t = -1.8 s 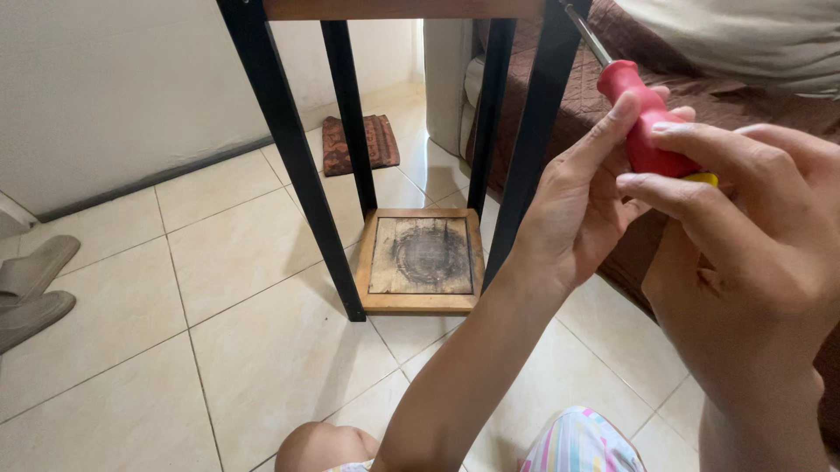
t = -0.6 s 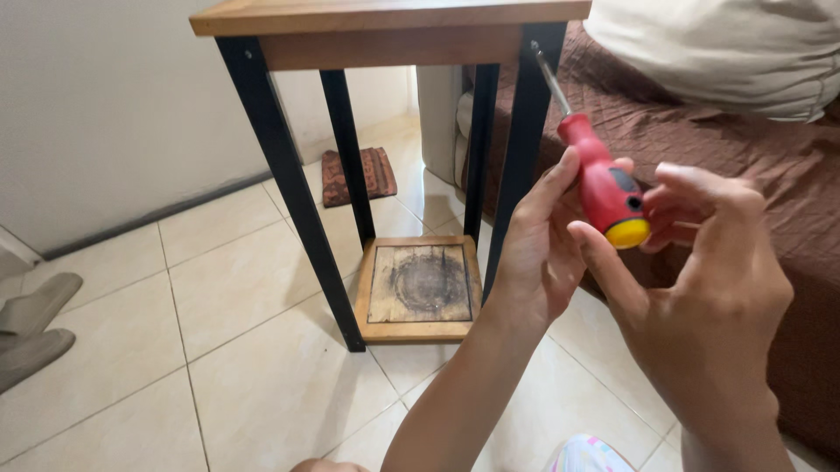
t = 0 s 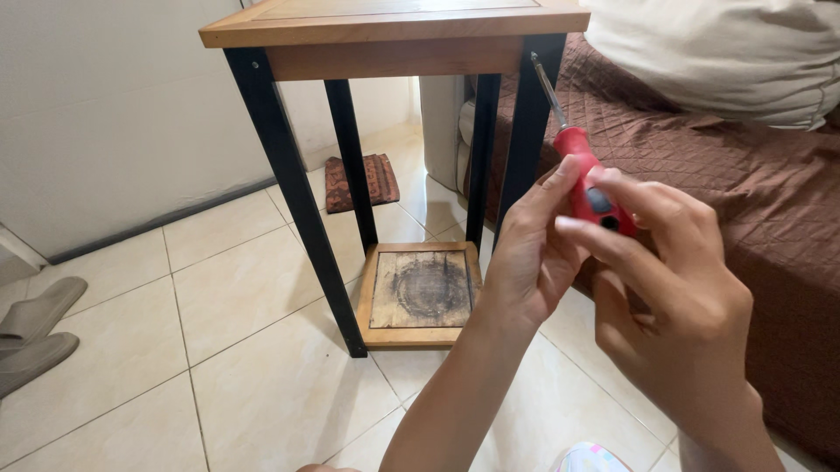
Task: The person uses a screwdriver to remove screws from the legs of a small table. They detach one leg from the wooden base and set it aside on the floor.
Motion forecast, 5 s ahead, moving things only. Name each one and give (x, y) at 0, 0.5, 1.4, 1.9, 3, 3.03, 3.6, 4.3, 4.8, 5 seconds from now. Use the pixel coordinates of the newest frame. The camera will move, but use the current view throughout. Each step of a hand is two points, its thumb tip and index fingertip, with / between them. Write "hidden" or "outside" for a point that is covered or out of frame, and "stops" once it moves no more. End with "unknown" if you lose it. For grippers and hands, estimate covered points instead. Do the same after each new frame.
red-handled screwdriver with yellow cap: (575, 149) (585, 162) (596, 145) (582, 146) (595, 147) (595, 148) (591, 148) (581, 153) stops
left hand: (555, 164)/(578, 171) (567, 176)/(601, 146) (578, 158)/(612, 167) (582, 157)/(607, 171) (572, 163)/(596, 171) (571, 163)/(597, 170) (575, 158)/(621, 150) (568, 164)/(611, 155) (579, 169)/(606, 170) (572, 166)/(613, 171)
right hand: (606, 264)/(572, 217) (583, 238)/(656, 197) (583, 230)/(635, 184) (609, 234)/(596, 209) (635, 245)/(605, 208) (631, 246)/(605, 209) (599, 229)/(678, 200) (580, 242)/(645, 185) (600, 234)/(601, 212) (587, 246)/(624, 202)

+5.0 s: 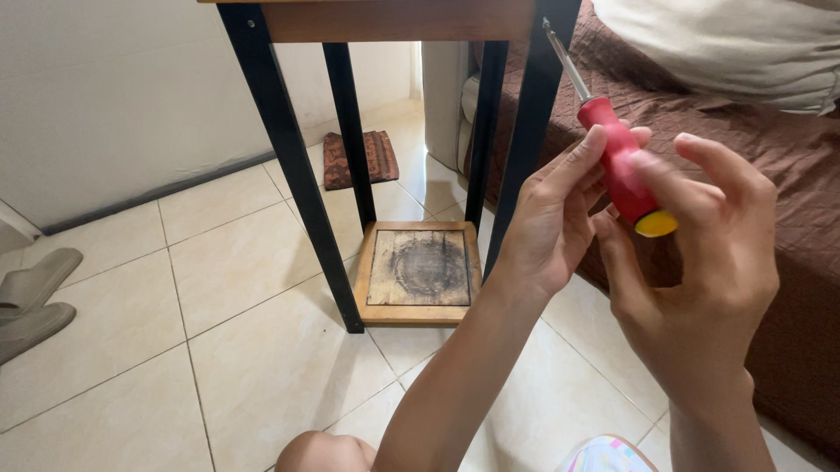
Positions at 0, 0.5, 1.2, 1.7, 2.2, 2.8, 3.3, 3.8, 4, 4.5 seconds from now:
red-handled screwdriver with yellow cap: (600, 119) (604, 122) (620, 133) (694, 182) (654, 216) (657, 223) (646, 223) (637, 228) stops
left hand: (586, 134)/(629, 141) (589, 134)/(615, 145) (614, 149)/(646, 125) (543, 72)/(537, 35) (515, 26)/(544, 1) (510, 19)/(515, 19) (512, 16)/(513, 46) (528, 26)/(501, 63) (505, 22)/(510, 42) (513, 29)/(518, 47)
right hand: (601, 220)/(647, 170) (619, 220)/(636, 163) (614, 219)/(707, 185) (691, 264)/(740, 252) (653, 265)/(696, 258) (660, 277)/(699, 266) (652, 273)/(692, 267) (645, 275)/(683, 269) stops

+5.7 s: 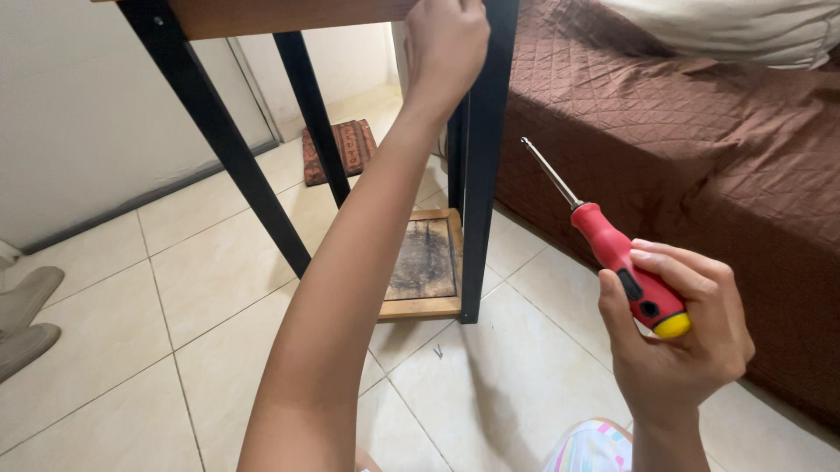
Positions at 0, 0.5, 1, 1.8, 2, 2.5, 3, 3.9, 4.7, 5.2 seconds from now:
red-handled screwdriver with yellow cap: (593, 226) (552, 193) (561, 292) (503, 383) (507, 379) (506, 379) (493, 387) (486, 384) (473, 381) (474, 382)
small silver screw: hidden hidden (468, 264) (473, 359) (474, 379) (476, 424) (478, 443) hidden hidden hidden
pair of small metal screws: (437, 350) (437, 350) (437, 350) (447, 356) (448, 357) (458, 393) (469, 433) stops
left hand: outside/(468, 8) (476, 2)/(487, 17) (463, 267)/(469, 273) (446, 358)/(442, 360) (448, 364)/(445, 365) (470, 424)/(469, 421) (443, 353)/(445, 346) (474, 295)/(476, 294) stops
right hand: (604, 268)/(641, 264) (552, 233)/(583, 213) (589, 323)/(604, 313) (521, 396)/(526, 388) (524, 391)/(528, 384) (520, 404)/(525, 396) (498, 413)/(498, 395) (488, 412)/(491, 391) (481, 397)/(463, 397) (480, 397)/(469, 399)

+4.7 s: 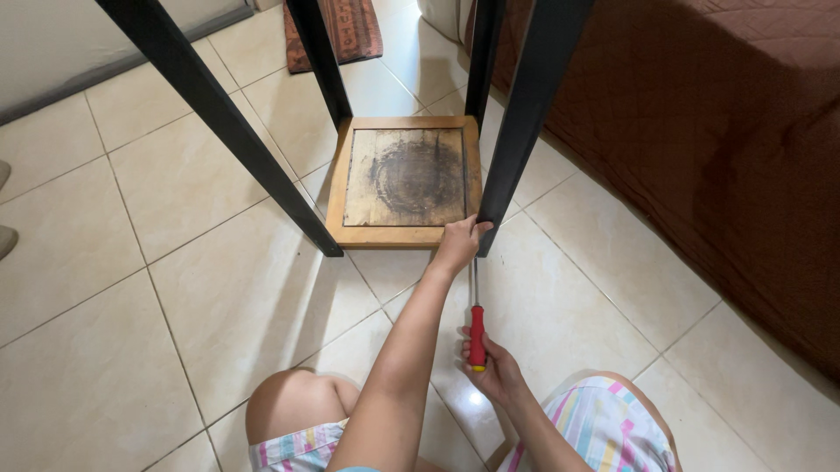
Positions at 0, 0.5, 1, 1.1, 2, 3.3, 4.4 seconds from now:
left hand: (486, 221)/(487, 221) (485, 221)/(487, 221) (483, 223)/(489, 220) (483, 223)/(489, 220) (483, 221)/(491, 220) (487, 223)/(490, 219) (492, 365)/(480, 354)
right hand: (485, 331)/(464, 329) (483, 330)/(471, 330) (477, 328)/(484, 333) (475, 325)/(481, 331) (491, 319)/(473, 331) (475, 326)/(484, 326) (487, 321)/(484, 317)

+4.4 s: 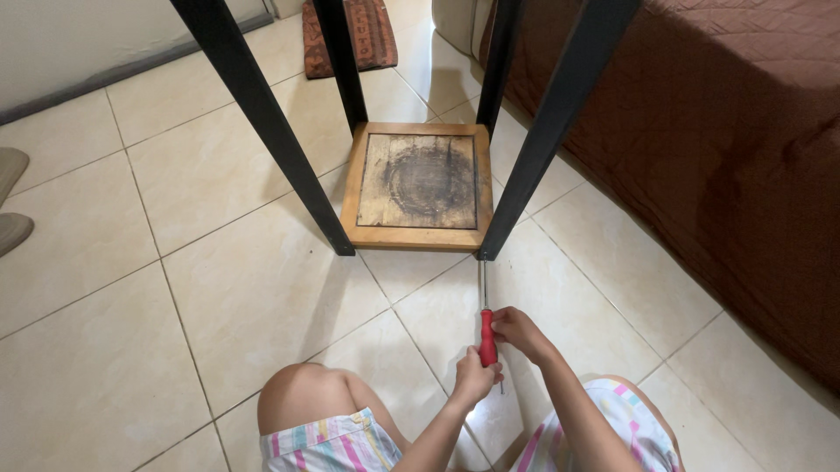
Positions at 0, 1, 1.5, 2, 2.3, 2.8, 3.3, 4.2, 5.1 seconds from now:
left hand: (499, 364)/(487, 354) (494, 354)/(484, 349) (476, 344)/(488, 350) (490, 351)/(491, 347) (478, 348)/(486, 348) (500, 242)/(474, 210) (581, 123)/(561, 80) (559, 121)/(539, 92) (562, 123)/(541, 92)
right hand: (495, 321)/(491, 318) (481, 331)/(494, 323) (491, 337)/(485, 326) (485, 334)/(484, 332) (497, 338)/(485, 331) (491, 333)/(503, 324) (488, 339)/(490, 328) (510, 333)/(496, 333) (505, 337)/(493, 329)

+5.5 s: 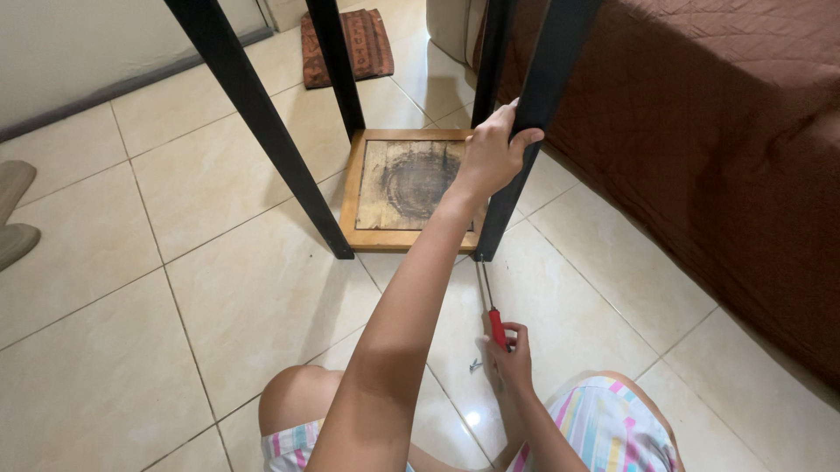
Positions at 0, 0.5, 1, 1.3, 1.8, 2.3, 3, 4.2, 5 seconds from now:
right hand: (487, 338)/(502, 328) (486, 341)/(497, 328) (485, 346)/(490, 331) (477, 350)/(484, 339) (488, 331)/(493, 334) (482, 343)/(496, 333) (478, 342)/(494, 328) (492, 331)/(496, 320) (488, 334)/(502, 317)

